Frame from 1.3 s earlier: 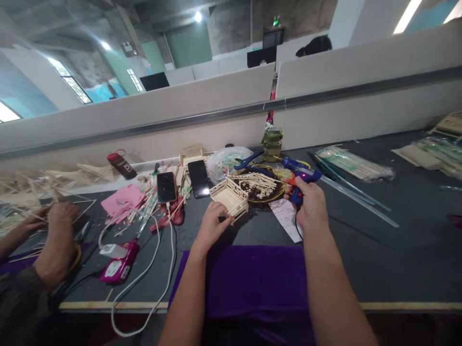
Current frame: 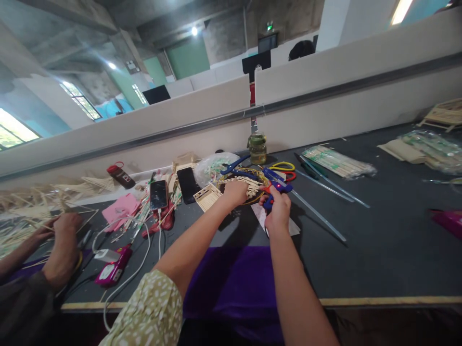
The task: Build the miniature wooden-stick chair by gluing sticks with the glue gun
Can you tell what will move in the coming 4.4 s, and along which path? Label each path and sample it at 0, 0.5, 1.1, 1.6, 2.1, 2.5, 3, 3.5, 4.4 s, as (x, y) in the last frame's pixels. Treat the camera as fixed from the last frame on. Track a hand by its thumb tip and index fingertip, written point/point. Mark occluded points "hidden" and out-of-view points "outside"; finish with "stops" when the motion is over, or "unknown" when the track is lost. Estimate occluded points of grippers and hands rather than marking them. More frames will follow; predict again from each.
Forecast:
blue hot glue gun: (276, 189) (279, 190) (275, 189) (271, 192) (272, 190) (273, 189) (271, 189) (267, 188) (266, 189)
short wooden stick: hidden hidden hidden hidden hidden hidden (201, 207) (209, 215) (212, 214)
left hand: (245, 194)/(244, 194) (236, 190)/(239, 190) (213, 208)/(212, 206) (188, 239)/(184, 239) (204, 205)/(203, 205) (232, 181)/(233, 174) (203, 205)/(202, 203) (213, 215)/(210, 215) (219, 216)/(213, 202)
right hand: (270, 185)/(272, 188) (273, 185)/(273, 189) (267, 187)/(269, 189) (264, 188)/(266, 190) (264, 188)/(266, 190) (266, 187)/(269, 190) (262, 187)/(265, 190) (257, 188)/(260, 189) (257, 188)/(260, 190)

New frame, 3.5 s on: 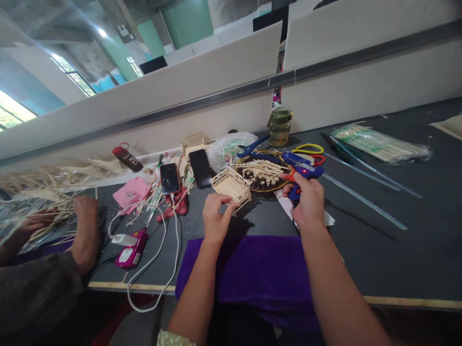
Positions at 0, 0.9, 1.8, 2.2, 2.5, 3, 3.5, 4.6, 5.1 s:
left hand: (237, 202)/(232, 202) (241, 203)/(234, 188) (240, 202)/(234, 190) (239, 201)/(234, 191) (238, 200)/(234, 192) (238, 201)/(234, 203) stops

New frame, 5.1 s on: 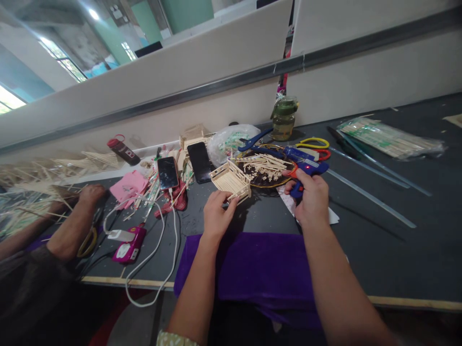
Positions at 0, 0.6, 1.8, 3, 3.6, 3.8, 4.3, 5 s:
blue hot glue gun: (308, 169) (307, 170) (269, 199) (262, 203) stops
right hand: (296, 169)/(296, 170) (296, 169)/(294, 171) (261, 211)/(261, 217) stops

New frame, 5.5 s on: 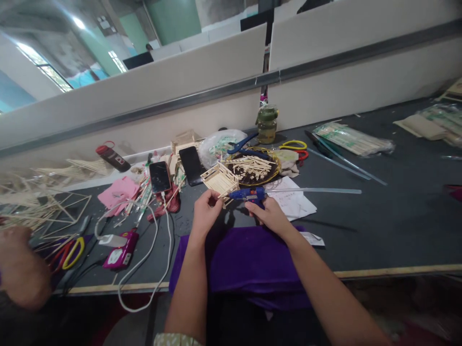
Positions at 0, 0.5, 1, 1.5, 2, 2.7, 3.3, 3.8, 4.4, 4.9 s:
right hand: (245, 203)/(251, 214) (247, 201)/(248, 209) (248, 201)/(247, 206) (248, 201)/(249, 206) (249, 200)/(250, 206) (250, 200)/(255, 211) (247, 203)/(249, 210) (247, 203)/(246, 206) stops

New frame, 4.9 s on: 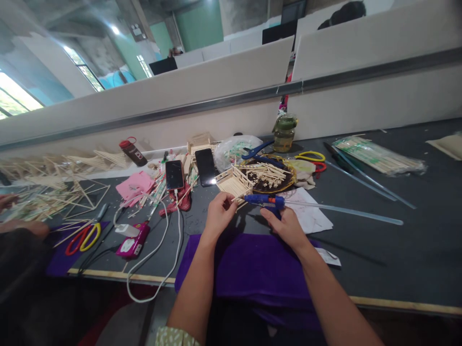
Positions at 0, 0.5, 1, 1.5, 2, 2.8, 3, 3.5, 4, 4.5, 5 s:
blue hot glue gun: (267, 202) (267, 202) (265, 203) (264, 202) (264, 204) (266, 203) (267, 204) (266, 202) (267, 202) (272, 200) (276, 196)
right hand: (262, 210)/(260, 212) (261, 210)/(261, 212) (261, 211)/(259, 212) (260, 211)/(258, 210) (259, 211)/(257, 210) (261, 211)/(260, 210) (261, 211)/(261, 209) (261, 210)/(260, 207) (261, 210)/(260, 208) (265, 208)/(265, 213) (269, 203)/(266, 213)

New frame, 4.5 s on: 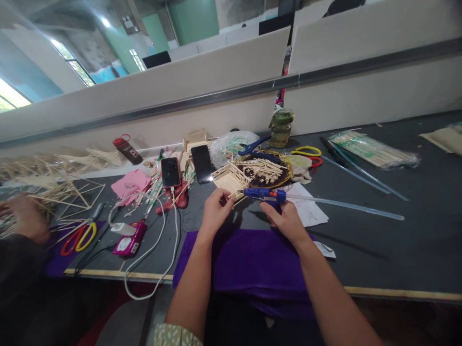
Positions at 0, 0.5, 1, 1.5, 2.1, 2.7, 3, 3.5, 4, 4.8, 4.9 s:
blue hot glue gun: (268, 195) (272, 191) (280, 188) (270, 194) (262, 196) (262, 197) (262, 197) (262, 197) (262, 197) (275, 190) (275, 190)
right hand: (262, 203)/(261, 209) (265, 198)/(262, 209) (273, 194)/(267, 205) (265, 200)/(265, 213) (259, 204)/(260, 215) (258, 205)/(260, 216) (259, 205)/(260, 215) (259, 204)/(259, 215) (259, 204)/(259, 214) (268, 196)/(264, 207) (268, 196)/(264, 207)

